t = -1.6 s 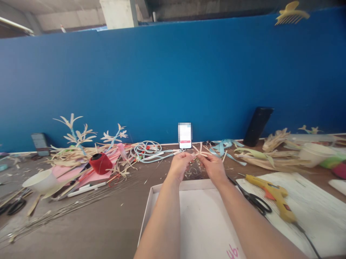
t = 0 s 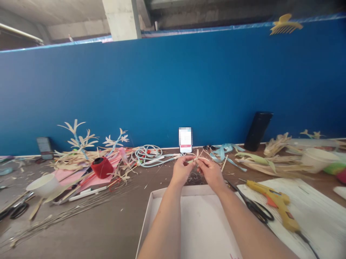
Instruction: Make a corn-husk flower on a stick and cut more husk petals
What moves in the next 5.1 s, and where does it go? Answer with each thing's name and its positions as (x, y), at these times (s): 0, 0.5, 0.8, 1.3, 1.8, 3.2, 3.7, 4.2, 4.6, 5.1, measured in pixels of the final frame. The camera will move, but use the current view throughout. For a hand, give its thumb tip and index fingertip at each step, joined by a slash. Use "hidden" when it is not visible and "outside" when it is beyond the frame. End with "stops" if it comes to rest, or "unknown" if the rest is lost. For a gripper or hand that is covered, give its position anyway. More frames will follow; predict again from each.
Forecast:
small corn-husk flower: (196, 158) (197, 158) (195, 157) (192, 156) (195, 155) (183, 157) stops
black-handled scissors: (249, 203) (249, 203) (249, 203) (249, 203) (249, 203) (249, 203) (249, 203) (255, 203) (248, 188) (206, 163)
left hand: (196, 162)/(194, 157) (197, 160)/(195, 158) (196, 160)/(194, 160) (192, 158)/(192, 158) (196, 160)/(191, 154) (185, 159)/(186, 159) (186, 158)/(186, 158) (186, 158)/(187, 157) (187, 157)/(187, 157) (184, 157)/(185, 157)
right hand: (197, 159)/(194, 159) (196, 161)/(194, 158) (198, 163)/(194, 158) (194, 163)/(194, 156) (197, 160)/(195, 160) (231, 163)/(231, 162) unknown

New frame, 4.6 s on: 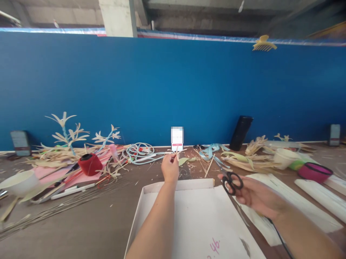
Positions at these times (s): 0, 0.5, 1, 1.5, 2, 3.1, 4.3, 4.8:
black-handled scissors: (230, 180) (195, 159) (192, 164) (190, 168) (190, 169) (191, 168) (191, 164) (194, 163)
left hand: (178, 154)/(178, 155) (175, 154)/(176, 154) (170, 153)/(172, 151) (169, 153)/(171, 150) (169, 153)/(171, 150) (170, 153)/(170, 150) (175, 155)/(176, 154) (174, 154)/(175, 153)
right hand: (232, 181)/(223, 177) (197, 162)/(192, 155) (192, 164)/(188, 162) (190, 167)/(184, 167) (187, 167)/(183, 167) (190, 166)/(184, 166) (190, 165)/(187, 162) (192, 162)/(189, 161)

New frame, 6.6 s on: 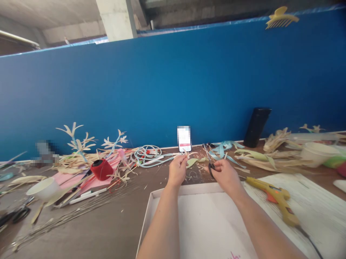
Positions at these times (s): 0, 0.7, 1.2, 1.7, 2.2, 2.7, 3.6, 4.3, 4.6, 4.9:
small corn-husk flower: (186, 155) (171, 149) (180, 152) (195, 160) (197, 162) (198, 164) stops
black-handled scissors: (210, 165) (202, 196) (196, 204) stops
left hand: (187, 158)/(191, 158) (173, 152)/(175, 151) (181, 154)/(184, 154) (197, 163)/(201, 163) (198, 165)/(201, 166) (198, 167)/(200, 171) stops
right hand: (208, 169)/(213, 165) (207, 206)/(209, 197) (204, 203)/(200, 197) (210, 155)/(206, 150) (203, 154)/(198, 154) (202, 158)/(198, 158) (199, 156)/(197, 159) (200, 157)/(199, 161) (201, 155)/(198, 161) (199, 162)/(197, 160)

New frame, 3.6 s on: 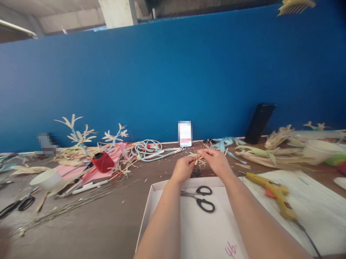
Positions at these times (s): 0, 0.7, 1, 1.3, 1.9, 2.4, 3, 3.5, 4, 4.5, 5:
small corn-husk flower: (198, 158) (199, 160) (199, 160) (199, 160) (199, 160) (200, 162) (200, 162) (201, 162) (197, 157) (191, 152) (195, 155)
left hand: (197, 161)/(199, 165) (198, 162)/(200, 167) (198, 162)/(199, 167) (198, 161)/(199, 167) (197, 162)/(200, 166) (197, 165)/(201, 169) (198, 165)/(202, 166) (199, 165)/(202, 167) (197, 160)/(199, 164) (190, 154)/(193, 154) (195, 157)/(198, 160)
right hand: (200, 151)/(198, 154) (200, 151)/(199, 156) (202, 150)/(199, 156) (199, 157)/(198, 155) (200, 155)/(200, 158) (200, 157)/(200, 160) (200, 157)/(200, 160) (200, 157)/(200, 160) (208, 145)/(204, 148) (200, 152)/(198, 152) (199, 150)/(199, 159)

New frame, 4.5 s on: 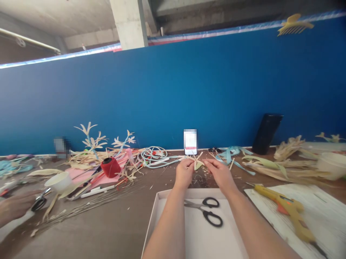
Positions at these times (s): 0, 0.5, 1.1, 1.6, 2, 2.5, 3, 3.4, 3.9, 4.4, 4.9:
small corn-husk flower: (196, 160) (201, 164) (201, 164) (201, 164) (202, 164) (202, 165) (202, 164) (200, 163) (195, 160) (202, 158) (204, 158)
left hand: (196, 162)/(199, 163) (201, 166)/(204, 169) (202, 166)/(204, 170) (202, 168)/(205, 173) (201, 168)/(204, 170) (200, 168)/(202, 170) (200, 168)/(203, 169) (199, 166)/(200, 169) (196, 162)/(196, 163) (196, 161)/(196, 159) (194, 161)/(195, 160)
right hand: (205, 161)/(203, 161) (205, 160)/(205, 168) (205, 160)/(204, 167) (203, 163)/(203, 166) (204, 163)/(203, 166) (203, 163)/(203, 163) (203, 163)/(202, 159) (207, 158)/(203, 159) (197, 167)/(196, 166) (202, 163)/(201, 163) (202, 163)/(200, 164)

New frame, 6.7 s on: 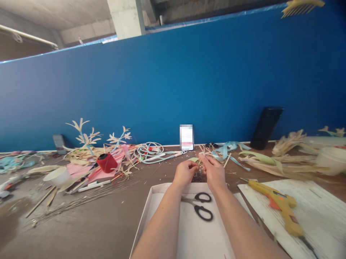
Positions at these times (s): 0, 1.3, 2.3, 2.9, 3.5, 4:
left hand: (197, 167)/(198, 168) (169, 149)/(172, 148) (195, 160)/(196, 160) (190, 161)/(192, 162) (196, 161)/(197, 160) (190, 159)/(190, 162)
right hand: (202, 155)/(200, 156) (205, 154)/(204, 156) (196, 159)/(194, 158) (195, 159)/(194, 161) (196, 158)/(195, 157) (198, 157)/(196, 155)

